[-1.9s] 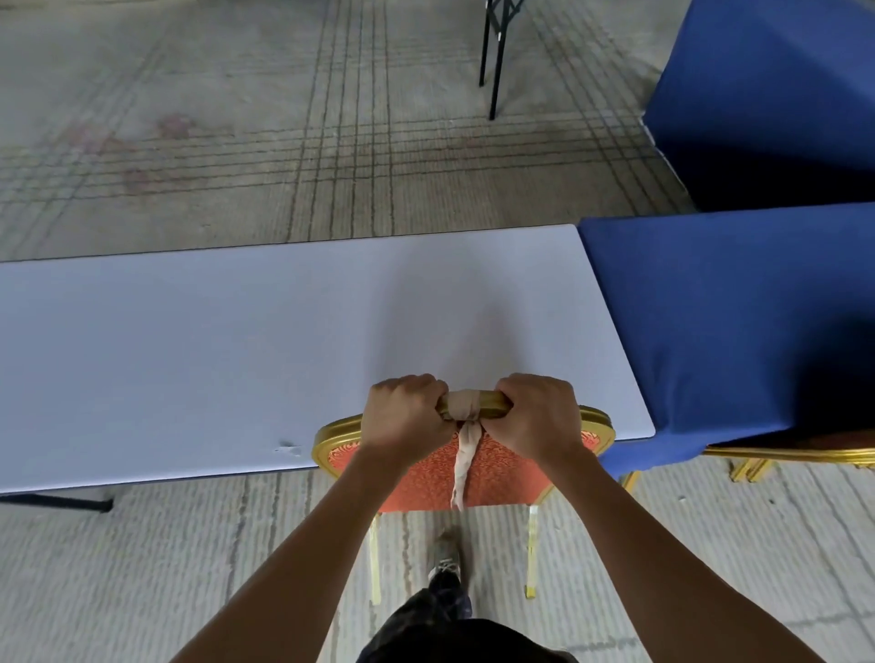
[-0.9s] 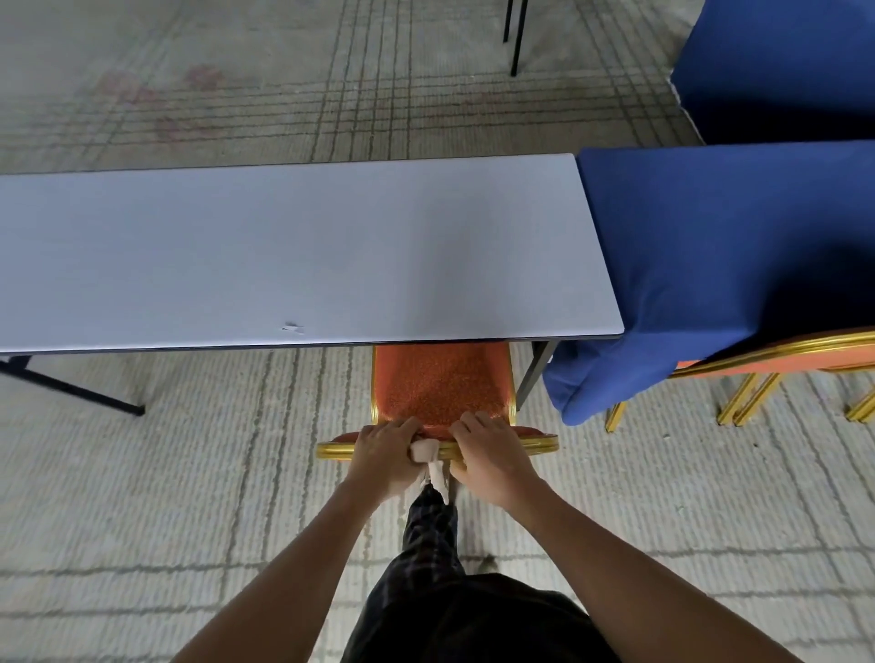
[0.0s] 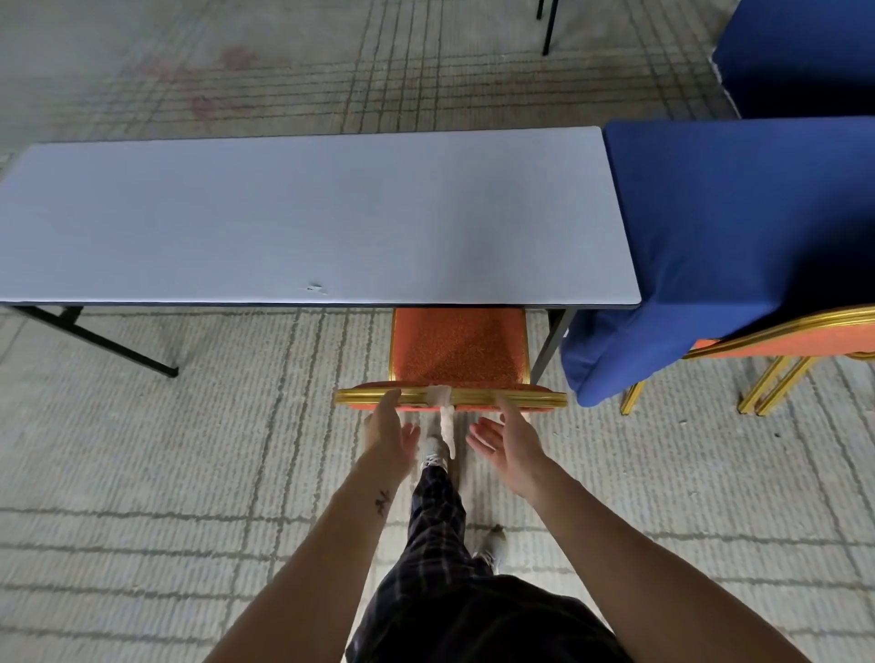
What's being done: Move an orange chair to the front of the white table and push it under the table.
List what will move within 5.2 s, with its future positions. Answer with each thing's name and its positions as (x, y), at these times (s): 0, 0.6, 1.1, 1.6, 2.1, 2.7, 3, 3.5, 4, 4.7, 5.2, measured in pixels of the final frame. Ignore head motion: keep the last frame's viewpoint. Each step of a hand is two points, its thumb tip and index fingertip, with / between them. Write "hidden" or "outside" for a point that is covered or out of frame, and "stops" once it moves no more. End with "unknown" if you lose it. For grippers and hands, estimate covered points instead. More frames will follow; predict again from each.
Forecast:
orange chair with white ribbon: (455, 375) (454, 357) (455, 325) (469, 312) (469, 321) (470, 324) (470, 324) (470, 324) (470, 324) hidden hidden
left hand: (407, 400)/(398, 399) (429, 367)/(423, 366) (432, 321)/(427, 318) (451, 291)/(449, 289) (449, 293)/(449, 296) (428, 311)/(436, 320) (391, 396)/(407, 392) outside outside unknown
right hand: (493, 396)/(488, 410) (478, 374)/(481, 374) (480, 323)/(484, 325) (497, 290)/(495, 290) (496, 294)/(496, 297) (486, 300)/(474, 317) (453, 360)/(439, 373) (302, 627)/(295, 655) outside unknown

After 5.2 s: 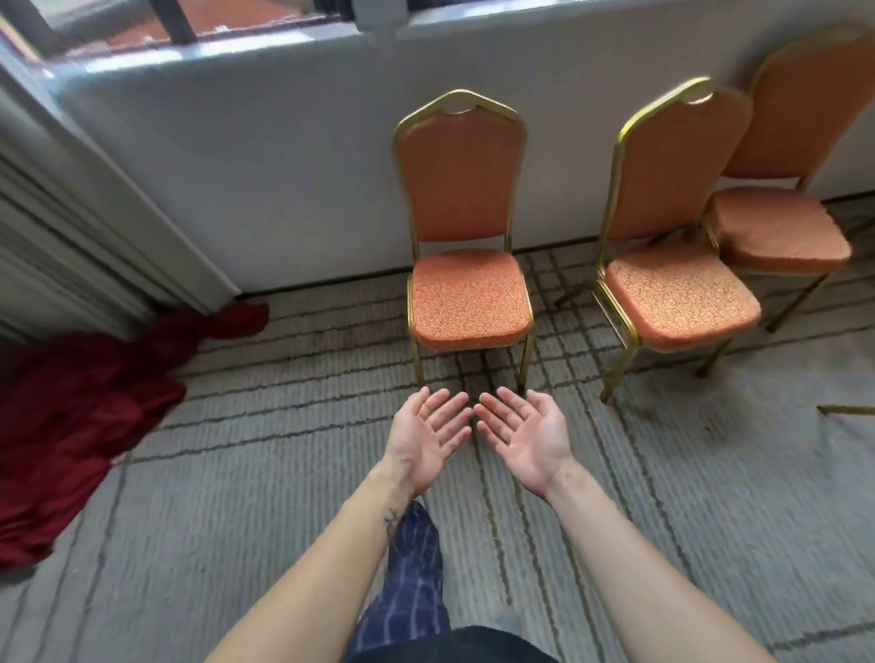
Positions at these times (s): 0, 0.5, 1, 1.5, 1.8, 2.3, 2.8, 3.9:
orange chair with gold frame: (466, 253) (466, 253) (466, 253) (466, 253) (467, 257) (470, 262) (482, 266) (468, 302)
left hand: (427, 389)/(448, 392) (392, 223)/(410, 228) (414, 150)/(420, 151) (425, 101)/(434, 98) (438, 92)/(450, 88) (446, 100)/(455, 88) (448, 89)/(461, 84) (446, 120)/(468, 110)
right hand: (526, 393)/(497, 392) (455, 226)/(436, 233) (456, 145)/(443, 150) (444, 105)/(441, 110) (445, 96)/(446, 94) (444, 90)/(446, 97) (454, 91)/(464, 110) (451, 114)/(467, 127)

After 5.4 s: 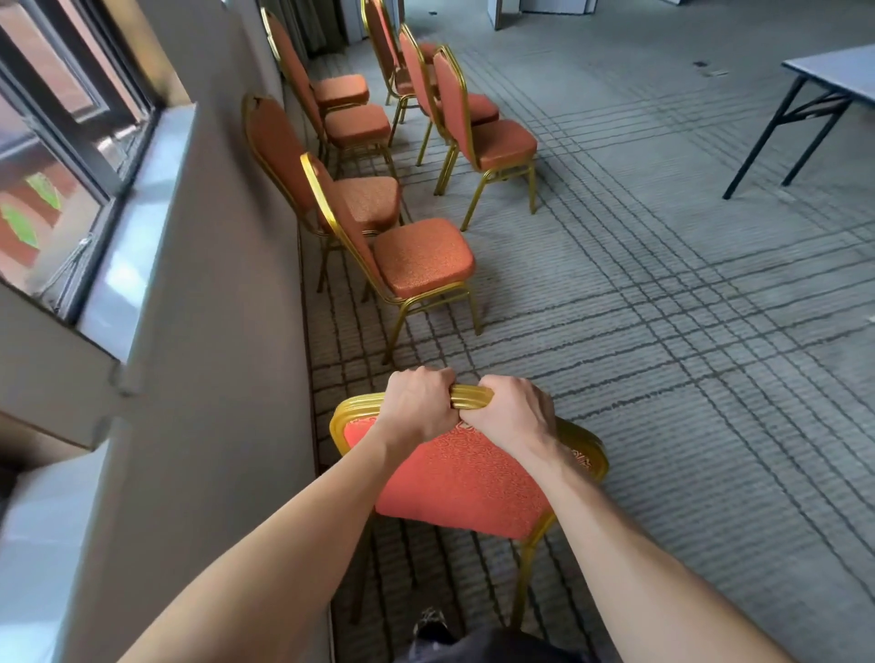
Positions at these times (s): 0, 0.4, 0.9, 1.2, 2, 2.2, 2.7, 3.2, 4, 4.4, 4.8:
orange chair with gold frame: (462, 478) (510, 491) (499, 440) (516, 411) (638, 337) (668, 311) (719, 254) (764, 198) (852, 150) outside outside
left hand: (454, 401)/(445, 394) (520, 408)/(502, 409) (509, 358)/(492, 354) (528, 328)/(511, 324) (677, 257)/(657, 254) (706, 241)/(691, 232) (766, 187)/(747, 181) (818, 136)/(803, 132) outside outside outside
right hand: (463, 398)/(484, 407) (540, 412)/(550, 412) (538, 367)/(556, 372) (554, 330)/(572, 341) (696, 268)/(715, 278) (726, 257)/(745, 260) (781, 200)/(798, 201) (828, 155)/(845, 150) outside outside outside

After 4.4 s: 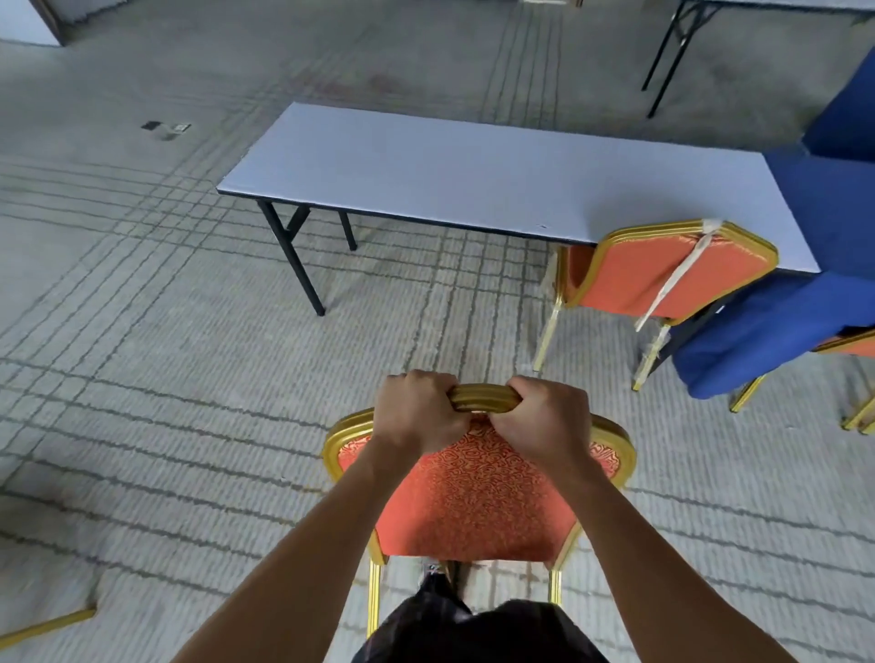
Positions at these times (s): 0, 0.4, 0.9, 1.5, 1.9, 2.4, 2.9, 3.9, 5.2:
orange chair with gold frame: (476, 492) (480, 336) (500, 221) (508, 153) (514, 173) (508, 216) (500, 249) (493, 252) (510, 205)
left hand: (463, 406)/(444, 406) (482, 276)/(461, 278) (498, 173)/(487, 175) (510, 131)/(500, 125) (504, 166)/(502, 157) (501, 232)/(505, 236) (493, 275)/(491, 270) (478, 256)/(479, 266) (499, 203)/(496, 205)
right hand: (502, 410)/(521, 416) (509, 282)/(526, 287) (516, 178)/(525, 185) (529, 141)/(537, 142) (531, 165)/(535, 167) (503, 226)/(504, 224) (493, 276)/(492, 262) (516, 264)/(513, 274) (526, 206)/(525, 203)

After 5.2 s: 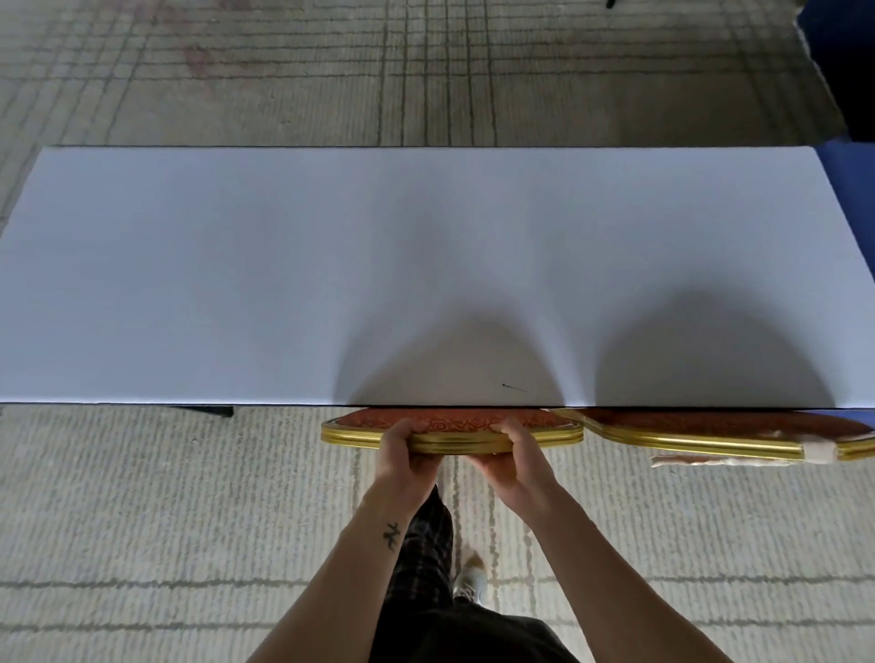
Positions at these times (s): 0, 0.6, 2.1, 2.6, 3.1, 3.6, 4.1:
orange chair with gold frame: (454, 429) (423, 432) stops
left hand: (432, 432)/(427, 424) (427, 432)/(434, 441) unknown

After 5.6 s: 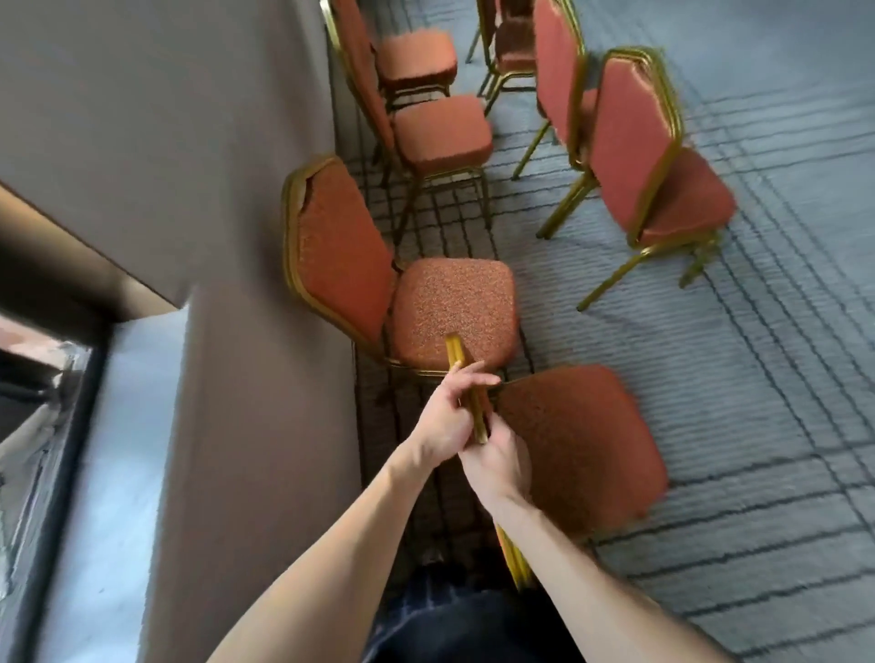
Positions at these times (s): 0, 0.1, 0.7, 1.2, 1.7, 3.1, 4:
orange chair with gold frame: (547, 451) (563, 446) (591, 432) (605, 446) (606, 451) (714, 408) (865, 368)
left hand: (463, 414)/(503, 389) (499, 409)/(535, 401) (651, 356)/(673, 350) (680, 346)/(685, 340) (683, 346)/(680, 337) outside outside
right hand: (457, 426)/(470, 405) (494, 419)/(501, 403) (674, 384)/(685, 381) (718, 390)/(729, 386) (707, 409)/(726, 396) outside outside

